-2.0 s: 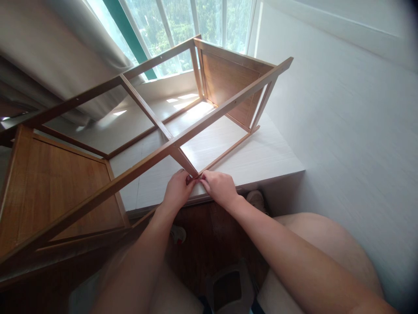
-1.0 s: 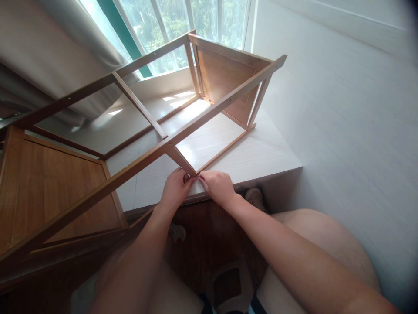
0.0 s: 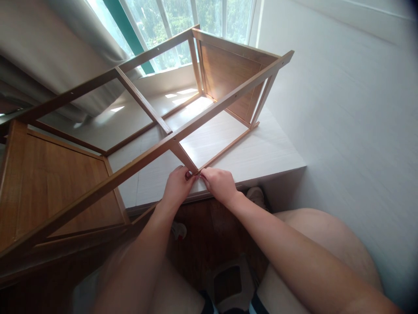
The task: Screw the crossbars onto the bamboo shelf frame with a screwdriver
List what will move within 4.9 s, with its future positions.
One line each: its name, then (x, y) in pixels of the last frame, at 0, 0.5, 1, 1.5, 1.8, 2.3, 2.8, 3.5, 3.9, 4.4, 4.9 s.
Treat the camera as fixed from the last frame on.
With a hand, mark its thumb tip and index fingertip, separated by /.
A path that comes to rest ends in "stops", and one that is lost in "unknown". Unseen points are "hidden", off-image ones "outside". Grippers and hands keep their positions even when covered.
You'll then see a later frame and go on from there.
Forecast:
bamboo shelf frame: (160, 126) (161, 126) (161, 126) (162, 127) (163, 128) (159, 129) (164, 137) (174, 136) (174, 135) (177, 133) (183, 130)
small red-handled screwdriver: hidden hidden hidden hidden hidden hidden hidden (233, 214) (232, 225) (220, 216) (219, 207)
left hand: (196, 176)/(194, 177) (196, 175)/(194, 176) (197, 175)/(195, 175) (196, 176)/(195, 176) (199, 171)/(191, 170) (192, 165)/(186, 168) (197, 175)/(191, 178) (201, 178)/(198, 177) (203, 180)/(200, 177) (205, 178)/(201, 176) (209, 173)/(204, 173)
right hand: (202, 176)/(203, 177) (202, 176)/(203, 177) (202, 175)/(200, 164) (201, 174)/(199, 171) (200, 174)/(198, 169) (201, 177)/(198, 174) (204, 193)/(204, 184) (236, 217)/(229, 214) (232, 229)/(228, 227) (221, 215)/(219, 218) (220, 202)/(224, 205)

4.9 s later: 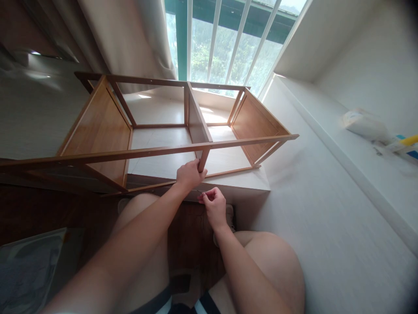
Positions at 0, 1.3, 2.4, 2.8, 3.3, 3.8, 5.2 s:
right hand: (205, 193)/(206, 196) (205, 193)/(205, 199) (203, 194)/(203, 199) (201, 195)/(201, 201) (207, 189)/(200, 199) (207, 190)/(203, 201) (204, 191)/(201, 203)

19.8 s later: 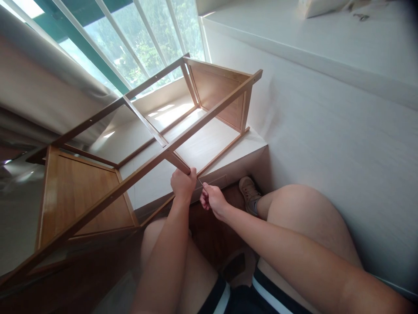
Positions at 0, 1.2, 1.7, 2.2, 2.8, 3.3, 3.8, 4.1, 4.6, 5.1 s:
right hand: (204, 181)/(206, 195) (205, 183)/(205, 195) (202, 189)/(203, 193) (203, 186)/(199, 191) (205, 186)/(201, 197) (204, 185)/(200, 193) (204, 186)/(201, 194) (204, 187)/(202, 194) (202, 189)/(203, 192) (203, 189)/(202, 187)

